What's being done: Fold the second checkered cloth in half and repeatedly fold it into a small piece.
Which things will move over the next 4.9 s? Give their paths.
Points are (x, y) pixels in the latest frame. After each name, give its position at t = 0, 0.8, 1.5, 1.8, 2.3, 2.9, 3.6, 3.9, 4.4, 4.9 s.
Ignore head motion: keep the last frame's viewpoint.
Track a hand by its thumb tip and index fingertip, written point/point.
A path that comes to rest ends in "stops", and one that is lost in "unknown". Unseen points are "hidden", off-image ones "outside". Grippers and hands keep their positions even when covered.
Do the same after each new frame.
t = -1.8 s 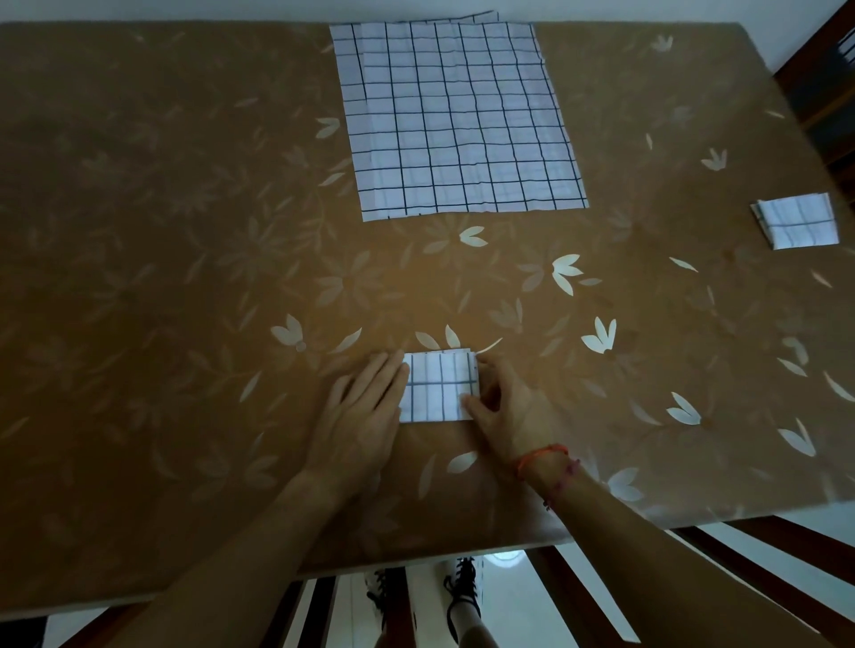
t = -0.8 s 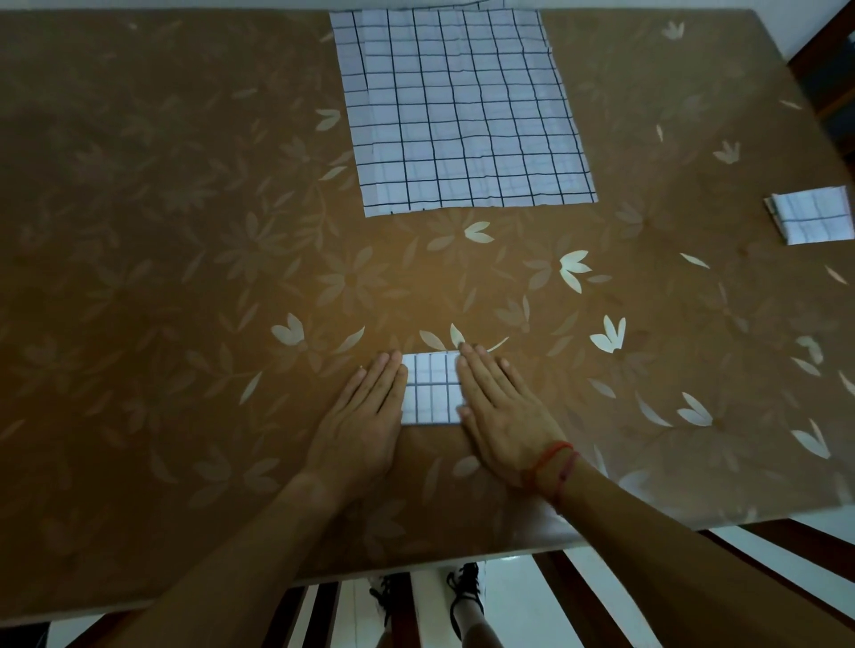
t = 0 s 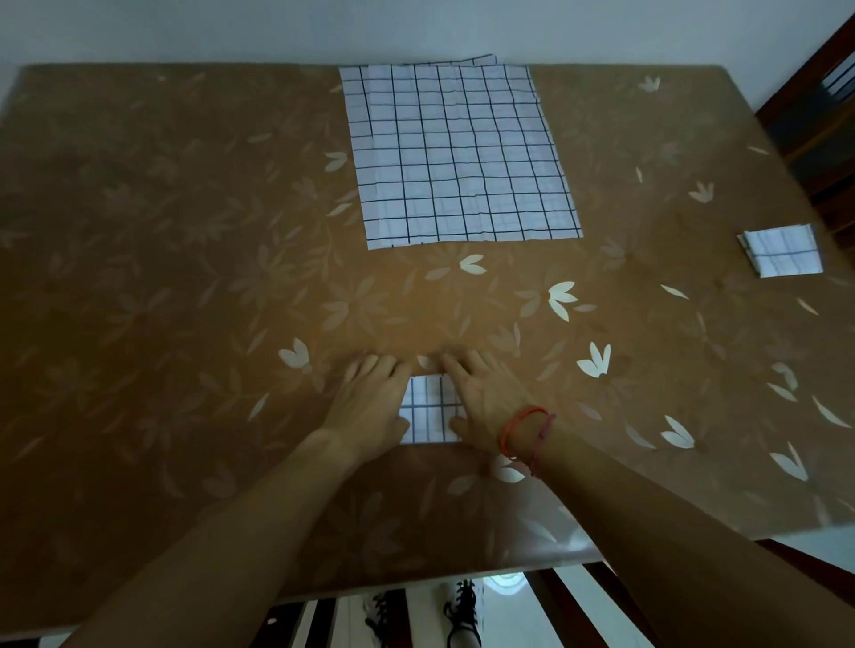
white checkered cloth: (432, 409) (459, 429) (640, 485) (666, 479) (648, 464) (653, 446) (679, 434) stops
left hand: (404, 410)/(414, 362) (439, 403)/(439, 388) (539, 457)/(529, 446) (562, 451)/(550, 442) (549, 447)/(546, 437) (542, 429)/(535, 421) (538, 443)/(536, 401) (545, 446)/(533, 401) (542, 461)/(526, 413) (551, 444)/(541, 401)
right hand: (452, 417)/(438, 352) (494, 445)/(503, 440) (607, 439)/(611, 449) (622, 435)/(619, 436) (600, 435)/(601, 428) (595, 420)/(594, 414) (548, 426)/(537, 388) (546, 431)/(539, 386) (574, 431)/(573, 386) (600, 446)/(584, 405)

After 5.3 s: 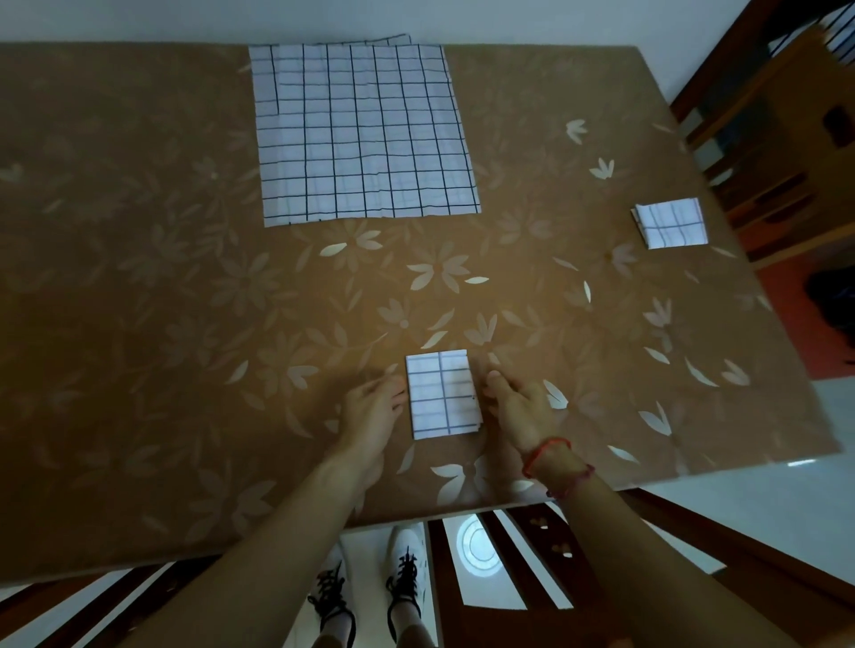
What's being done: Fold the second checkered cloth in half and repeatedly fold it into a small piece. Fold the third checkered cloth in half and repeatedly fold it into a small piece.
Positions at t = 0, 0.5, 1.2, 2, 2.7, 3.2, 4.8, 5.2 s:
white checkered cloth: (361, 131) (361, 131) (361, 131) (361, 131) (361, 131) (361, 131) (197, 240) (151, 343)
left hand: (404, 378)/(414, 376) (405, 389)/(414, 383) (403, 390)/(412, 385) (354, 359)/(355, 343) (241, 309)/(229, 263) (297, 234)/(289, 213) (72, 351)/(79, 350) outside
right hand: (485, 370)/(463, 374) (479, 356)/(459, 364) (482, 361)/(460, 368) (440, 345)/(441, 333) (336, 280)/(357, 242) (418, 239)/(427, 227) unknown

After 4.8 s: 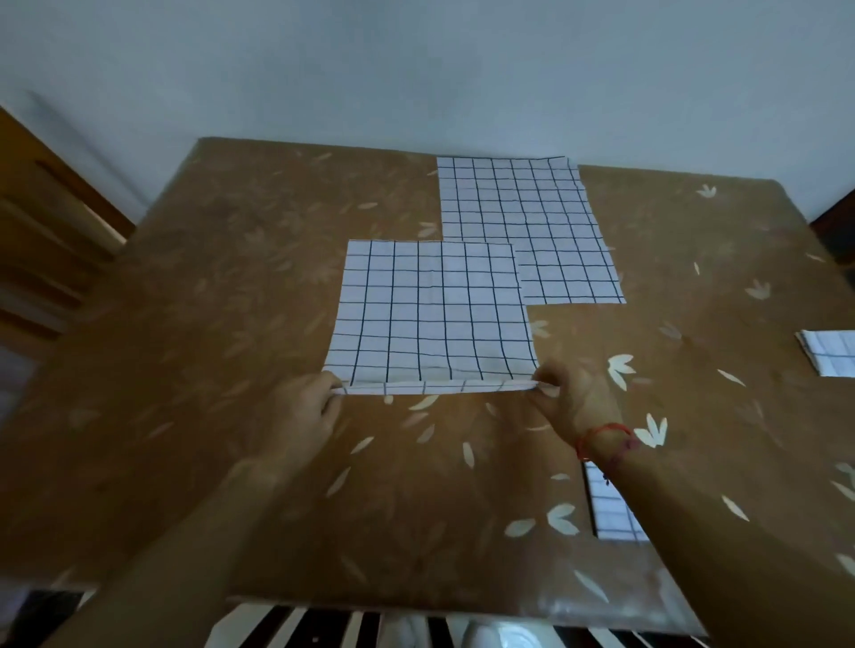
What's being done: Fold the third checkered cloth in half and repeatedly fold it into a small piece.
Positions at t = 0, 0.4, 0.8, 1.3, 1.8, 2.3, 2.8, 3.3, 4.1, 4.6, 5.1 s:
white checkered cloth: (432, 317) (402, 403) (391, 423) (385, 386) (389, 377) stops
left hand: (333, 396)/(340, 396) (281, 486)/(289, 494) (262, 468)/(271, 471) (267, 360)/(265, 348) (324, 425)/(327, 404) (381, 482)/(381, 445) (372, 480)/(369, 441) (336, 472)/(320, 449) (330, 446)/(310, 410) (411, 416)/(390, 375) (412, 416)/(389, 376)

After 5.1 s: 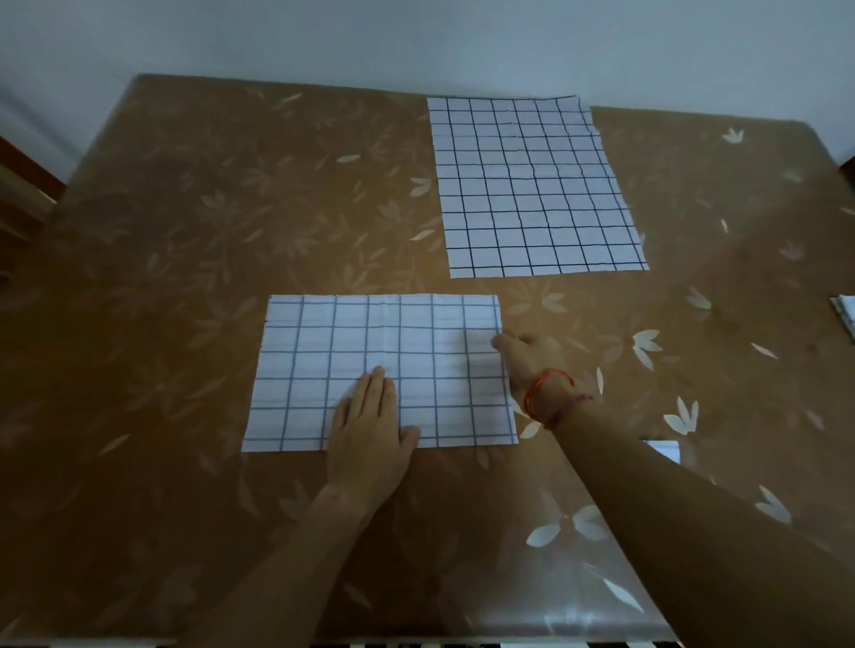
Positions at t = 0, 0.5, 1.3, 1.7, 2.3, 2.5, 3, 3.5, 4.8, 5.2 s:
white checkered cloth: (382, 370) (393, 375) (417, 423) (445, 507) (426, 442) (422, 414) stops
left hand: (416, 415)/(387, 368) (418, 427)/(395, 372) (353, 509)/(379, 451) (381, 573)/(386, 514) (344, 488)/(339, 508) (336, 459)/(336, 481) (351, 467)/(340, 439) (371, 523)/(371, 478) (367, 542)/(359, 487) (394, 477)/(393, 445)
right hand: (486, 337)/(492, 347) (484, 358)/(492, 362) (570, 580)/(602, 583) (805, 611)/outside (521, 462)/(540, 493) (500, 434)/(515, 444) (498, 425)/(506, 421) (421, 490)/(428, 448) (466, 541)/(507, 487) (483, 506)/(502, 467)

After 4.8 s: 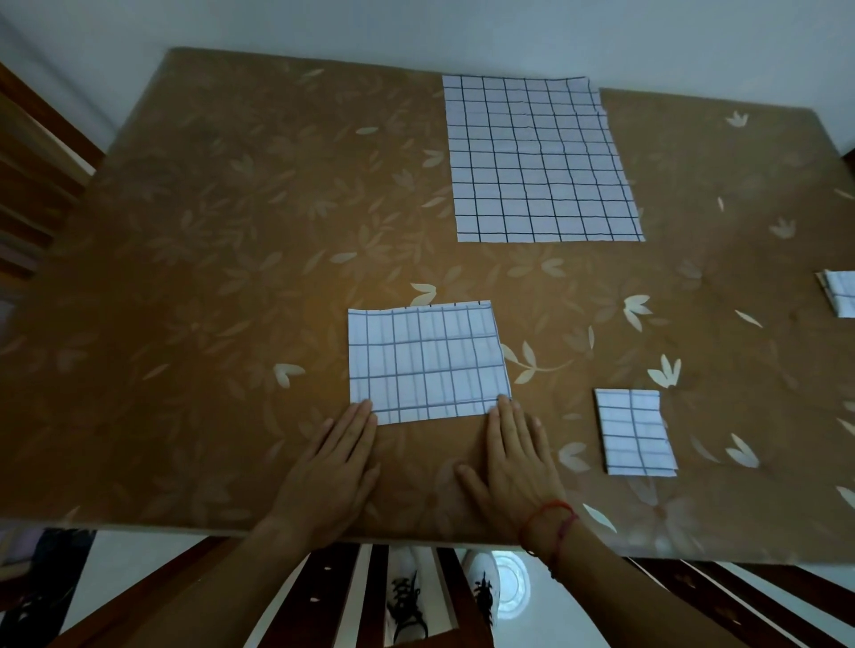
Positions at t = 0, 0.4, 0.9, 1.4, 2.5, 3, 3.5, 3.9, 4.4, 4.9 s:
white checkered cloth: (426, 362) (426, 362) (426, 360) (428, 357) (449, 399) (451, 429) (448, 392) (444, 383) (436, 379) (437, 376)
left hand: (376, 458)/(370, 417) (401, 405)/(400, 381) (419, 400)/(420, 363) (415, 402)/(417, 368) (392, 457)/(416, 412) (392, 462)/(399, 442) (390, 425)/(389, 421) (386, 405)/(377, 383) (393, 403)/(388, 367) (389, 401)/(382, 363)
right hand: (462, 464)/(501, 425) (478, 433)/(497, 406) (496, 345)/(497, 345) (474, 330)/(482, 340) (636, 540)/(605, 534) unknown

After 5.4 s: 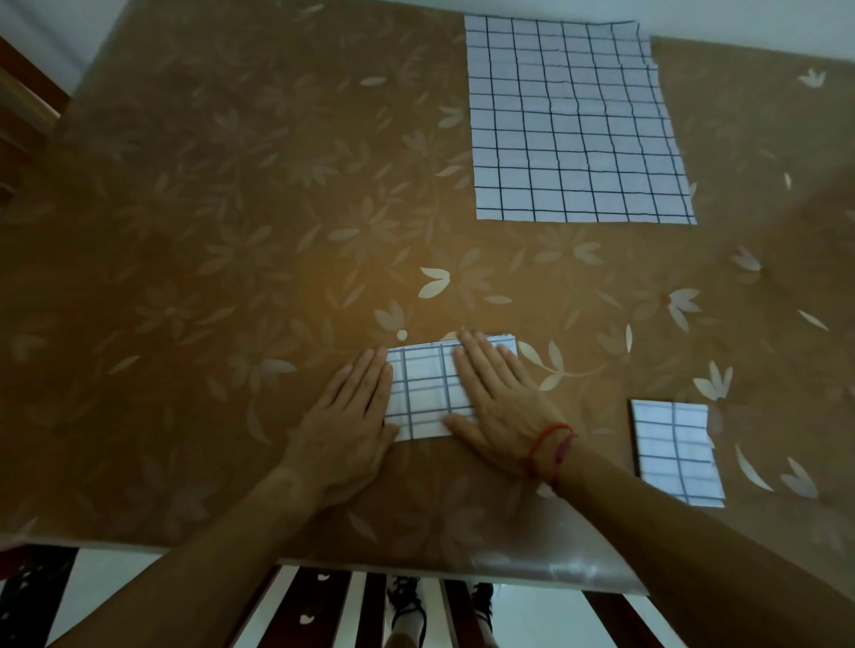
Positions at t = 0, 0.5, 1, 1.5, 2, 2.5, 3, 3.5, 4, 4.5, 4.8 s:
white checkered cloth: (448, 387) (448, 387) (448, 387) (448, 391) (463, 398) (455, 443) (453, 442) (450, 412) (447, 407) (455, 399) (455, 399)
left hand: (395, 415)/(382, 364) (396, 416)/(383, 365) (395, 415)/(381, 369) (396, 414)/(386, 360) (430, 453)/(431, 402) (415, 490)/(415, 451) (410, 486)/(410, 453) (408, 424)/(402, 403) (405, 422)/(407, 384) stops
right hand: (447, 408)/(464, 348) (481, 407)/(493, 340) (472, 397)/(473, 336) (476, 352)/(468, 341) (488, 409)/(491, 419) (543, 486)/(526, 450) (492, 469)/(489, 446) (485, 424)/(493, 393) (477, 413)/(489, 375) (420, 416)/(414, 375) (419, 414)/(419, 374)

